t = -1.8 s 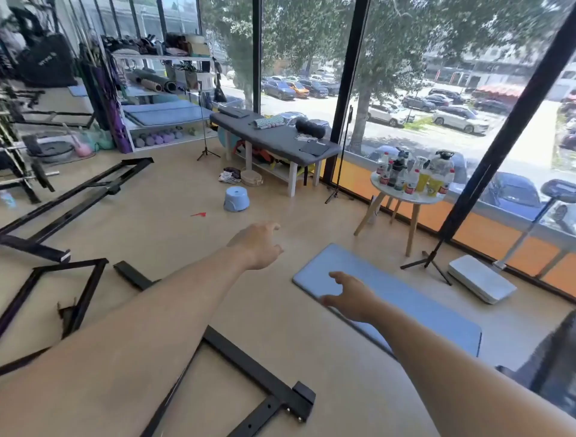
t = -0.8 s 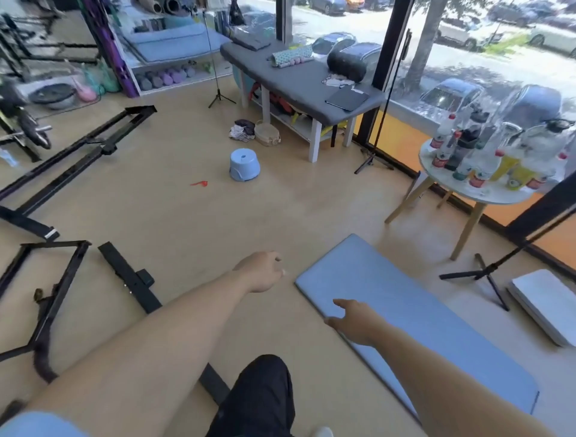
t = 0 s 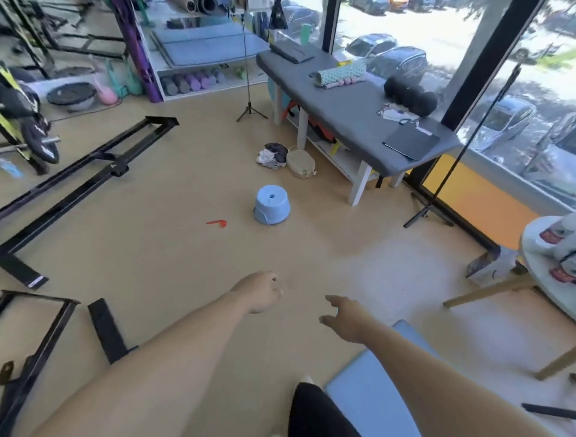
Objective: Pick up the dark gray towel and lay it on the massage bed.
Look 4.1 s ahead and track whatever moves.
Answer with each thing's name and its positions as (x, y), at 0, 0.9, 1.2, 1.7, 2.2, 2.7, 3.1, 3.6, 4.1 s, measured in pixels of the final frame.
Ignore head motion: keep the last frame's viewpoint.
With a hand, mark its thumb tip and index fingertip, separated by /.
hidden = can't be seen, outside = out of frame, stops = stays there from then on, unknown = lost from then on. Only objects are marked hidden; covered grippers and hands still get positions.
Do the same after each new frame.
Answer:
dark gray towel: (277, 150) (277, 150) (277, 150) (277, 150) (277, 150) (277, 150) (280, 147) (299, 138) (322, 131)
left hand: (280, 290)/(275, 278) (252, 115)/(249, 116) (259, 89)/(257, 92) (288, 84)/(285, 87) (285, 116)/(284, 118) (274, 128)/(276, 129) (278, 125)/(280, 125) (299, 120)/(301, 120) (308, 115)/(312, 116)
right hand: (321, 316)/(328, 294) (276, 129)/(281, 127) (277, 99)/(283, 100) (302, 90)/(303, 92) (291, 112)/(290, 114) (274, 143)/(275, 146) (280, 141)/(279, 141) (299, 115)/(299, 115) (325, 110)/(327, 111)

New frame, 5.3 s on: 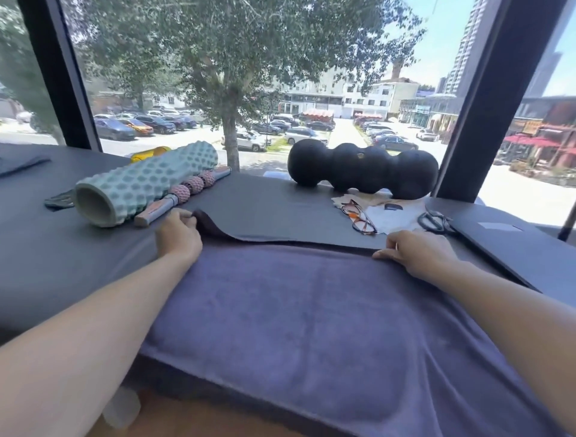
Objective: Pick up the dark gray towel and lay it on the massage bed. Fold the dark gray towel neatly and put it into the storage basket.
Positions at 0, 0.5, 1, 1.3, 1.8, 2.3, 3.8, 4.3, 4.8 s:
dark gray towel: (311, 324) (298, 330) (298, 322) (302, 321) (311, 319) (298, 313) (331, 312) (336, 325) (307, 310)
left hand: (191, 219)/(189, 215) (226, 241)/(227, 244) (228, 239)/(220, 222) (229, 238)/(217, 221) (259, 246)/(242, 229) (442, 349)/(417, 298) outside (527, 313)/(518, 360) (197, 276)/(194, 318)
right hand: (372, 250)/(397, 255) (266, 275)/(269, 255) (256, 286)/(263, 247) (257, 283)/(265, 246) (357, 269)/(350, 257) (456, 262)/(467, 273) (495, 254)/(517, 272) (449, 178)/(456, 185) (282, 180)/(281, 186)

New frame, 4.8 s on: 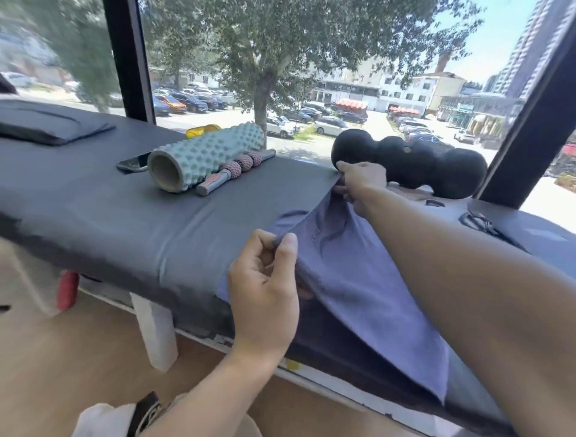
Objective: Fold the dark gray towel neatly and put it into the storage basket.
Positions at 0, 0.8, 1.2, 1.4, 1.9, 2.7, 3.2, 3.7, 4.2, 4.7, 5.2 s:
dark gray towel: (356, 284) (314, 295) (311, 289) (310, 289) (311, 289) (347, 280) (342, 280) (366, 286) (347, 288) (329, 296) (335, 302)
left hand: (289, 233)/(285, 266) (233, 272)/(231, 286) (229, 258)/(229, 275) (220, 253)/(223, 269) (245, 266)/(214, 277) (324, 303)/(303, 258) (398, 360)/(406, 330) (423, 314)/(407, 363) (306, 298)/(290, 323) (277, 307)/(253, 326) (300, 303)/(295, 288)
right hand: (339, 165)/(338, 171) (290, 208)/(300, 212) (297, 200)/(303, 204) (297, 197)/(305, 204) (289, 205)/(306, 211) (384, 240)/(418, 247) (410, 242)/(426, 248) (418, 195)/(427, 202) (349, 197)/(347, 199) (323, 220)/(326, 217) (310, 217)/(303, 215)

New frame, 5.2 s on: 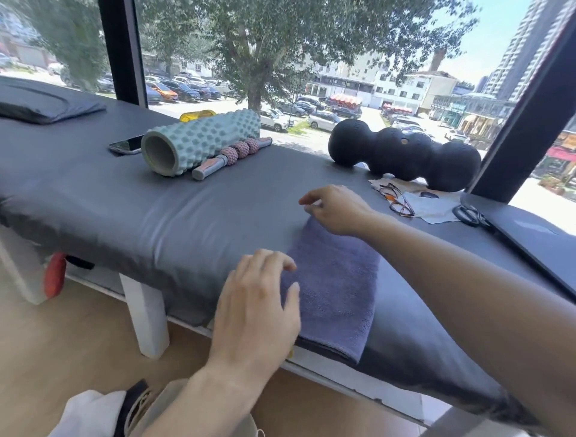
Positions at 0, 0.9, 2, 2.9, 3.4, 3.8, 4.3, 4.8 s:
dark gray towel: (335, 284) (333, 266) (414, 273) (376, 271) (352, 277) (344, 269) (352, 266) (368, 266)
left hand: (299, 285)/(295, 269) (379, 325)/(342, 256) (375, 242)/(371, 211) (323, 229)/(329, 227) (315, 215)/(313, 212) (310, 236)/(311, 214) (327, 236)/(325, 227) (336, 241)/(320, 222)
right hand: (308, 203)/(301, 201) (325, 214)/(331, 205) (445, 269)/(460, 276) (369, 231)/(371, 224) (316, 231)/(325, 228) (334, 245)/(335, 220) (326, 275)/(335, 228) (367, 276)/(398, 280)

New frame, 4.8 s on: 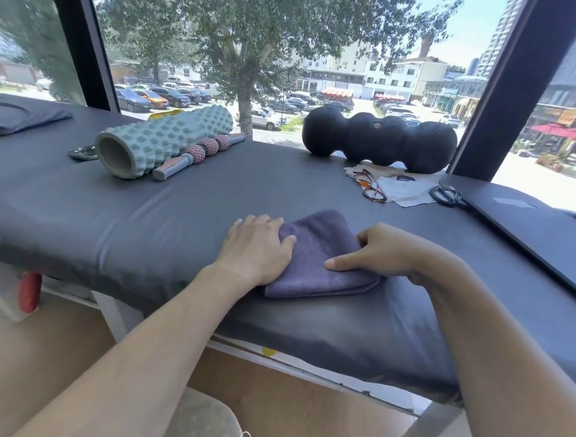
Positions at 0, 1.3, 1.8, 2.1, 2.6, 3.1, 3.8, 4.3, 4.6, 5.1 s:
dark gray towel: (317, 255) (310, 253) (311, 258) (312, 260) (309, 247) (321, 238) (305, 229) (272, 242) (212, 259) (75, 363)
left hand: (294, 232)/(280, 213) (264, 242)/(268, 238) (291, 248)/(274, 236) (294, 270)/(293, 242) (304, 261)/(295, 236) (308, 242)/(287, 241) (326, 229)/(311, 216) (263, 182)/(275, 194) (183, 198)/(194, 213) (42, 298)/(59, 322)
right hand: (324, 265)/(358, 267) (351, 249)/(347, 243) (335, 238)/(346, 251) (329, 280)/(321, 245) (323, 275)/(326, 239) (340, 237)/(345, 201) (322, 202)/(317, 209) (283, 228)/(280, 215) (211, 246)/(218, 242) (46, 380)/(72, 332)

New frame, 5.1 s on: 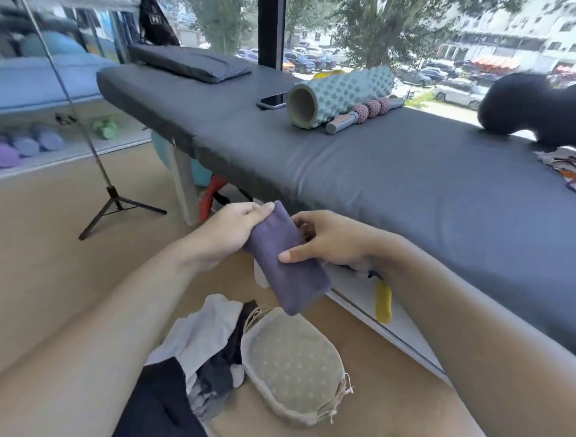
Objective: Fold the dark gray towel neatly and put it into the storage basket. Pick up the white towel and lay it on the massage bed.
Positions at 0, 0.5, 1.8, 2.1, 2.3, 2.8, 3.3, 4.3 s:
dark gray towel: (284, 258) (273, 306) (267, 341) (271, 338) (272, 343) (272, 344) (270, 344) (266, 348)
left hand: (271, 204)/(275, 225) (266, 255)/(256, 250) (262, 286)/(260, 277) (262, 285)/(259, 277) (263, 284)/(259, 276) (260, 284)/(257, 277) (260, 283)/(256, 274) (215, 282)/(230, 277)
right hand: (276, 260)/(281, 235) (274, 305)/(278, 293) (262, 318)/(274, 341) (275, 335)/(274, 338) (273, 348)/(272, 350) (282, 337)/(287, 339) (292, 333)/(299, 343) (215, 340)/(216, 349)

